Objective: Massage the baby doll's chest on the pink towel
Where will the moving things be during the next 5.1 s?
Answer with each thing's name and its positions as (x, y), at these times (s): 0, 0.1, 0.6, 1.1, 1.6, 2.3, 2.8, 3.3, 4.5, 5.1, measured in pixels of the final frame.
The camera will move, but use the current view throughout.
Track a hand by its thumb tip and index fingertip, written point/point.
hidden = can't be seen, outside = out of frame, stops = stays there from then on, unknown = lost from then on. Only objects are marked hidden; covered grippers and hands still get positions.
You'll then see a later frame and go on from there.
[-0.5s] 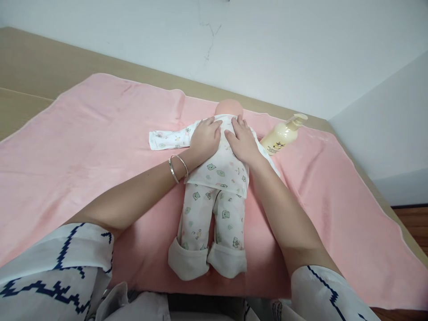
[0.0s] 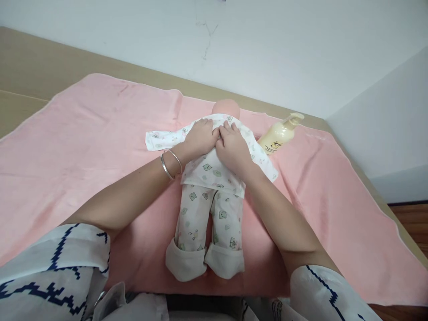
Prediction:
left hand: (215, 127)/(214, 130) (216, 130)/(216, 132) (217, 127)/(218, 132) (217, 127)/(218, 130) (218, 130)/(218, 133) (217, 128)/(218, 134) (218, 127)/(218, 125) (220, 131)/(220, 134) (218, 129)/(222, 127) (217, 129)/(220, 122)
right hand: (219, 137)/(217, 127) (223, 132)/(221, 123) (223, 136)/(225, 134) (222, 131)/(227, 121) (222, 135)/(227, 124) (223, 135)/(227, 124) (224, 129)/(232, 120) (225, 130)/(231, 120) (225, 132)/(225, 130) (224, 131)/(227, 122)

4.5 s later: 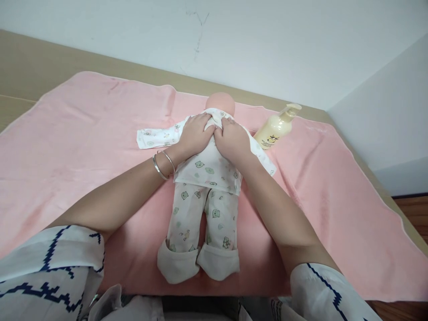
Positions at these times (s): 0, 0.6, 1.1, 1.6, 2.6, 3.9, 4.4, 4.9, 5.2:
left hand: (212, 124)/(216, 123) (211, 124)/(214, 117) (200, 128)/(209, 120) (197, 131)/(205, 121) (209, 120)/(208, 129) unknown
right hand: (219, 127)/(219, 125) (218, 126)/(221, 116) (220, 127)/(222, 116) (220, 127)/(221, 117) (219, 126)/(220, 116) (164, 164)/(172, 137) (174, 157)/(175, 139) (216, 129)/(205, 117) (226, 124)/(222, 125)

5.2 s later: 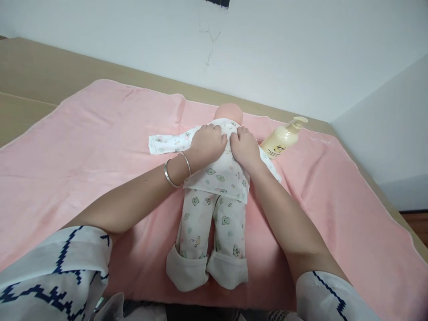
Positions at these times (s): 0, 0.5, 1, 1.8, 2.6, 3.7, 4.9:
left hand: (222, 134)/(220, 136) (221, 131)/(218, 136) (222, 134)/(221, 136) (221, 132)/(220, 131) (221, 133)/(219, 140) (221, 127)/(218, 140) (219, 140)/(220, 145)
right hand: (235, 133)/(230, 134) (229, 138)/(231, 139) (228, 133)/(233, 129) (228, 135)/(230, 125) (229, 136)/(228, 131) (224, 141)/(225, 138) (227, 137)/(230, 131)

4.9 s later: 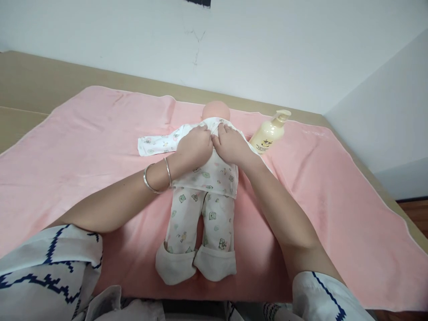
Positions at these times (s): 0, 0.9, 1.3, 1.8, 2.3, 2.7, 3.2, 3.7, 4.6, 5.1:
left hand: (206, 138)/(209, 143) (206, 130)/(208, 133) (207, 129)/(209, 131) (207, 129)/(210, 130) (208, 129)/(210, 129) (208, 129)/(210, 129) (210, 132)/(207, 130) (208, 135)/(209, 141) (205, 133)/(207, 141) (205, 127)/(209, 132)

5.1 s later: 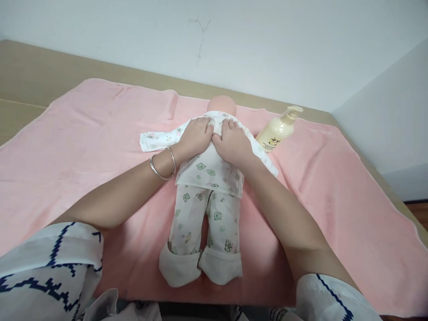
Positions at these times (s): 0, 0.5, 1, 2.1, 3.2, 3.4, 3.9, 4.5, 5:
left hand: (210, 123)/(213, 129) (210, 123)/(212, 131) (213, 134)/(212, 138) (216, 129)/(212, 139) (212, 125)/(212, 126) (210, 123)/(212, 120) (207, 116)/(213, 126) (202, 117)/(209, 126) (201, 124)/(205, 120)
right hand: (217, 132)/(224, 121) (216, 131)/(225, 119) (222, 131)/(225, 134) (223, 127)/(226, 135) (218, 129)/(222, 119) (222, 128)/(224, 114) (211, 135)/(212, 117) (209, 135)/(209, 114) (204, 140)/(204, 127)

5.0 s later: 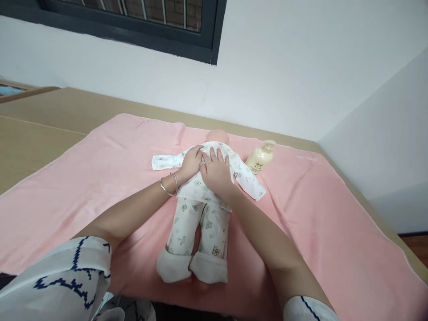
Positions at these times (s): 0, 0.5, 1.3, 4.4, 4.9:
left hand: (201, 150)/(205, 147) (172, 181)/(176, 160) (141, 282)/(145, 273) (186, 318)/outside (235, 156)/(239, 155)
right hand: (202, 162)/(203, 152) (201, 176)/(203, 156) (210, 319)/(210, 304) unknown

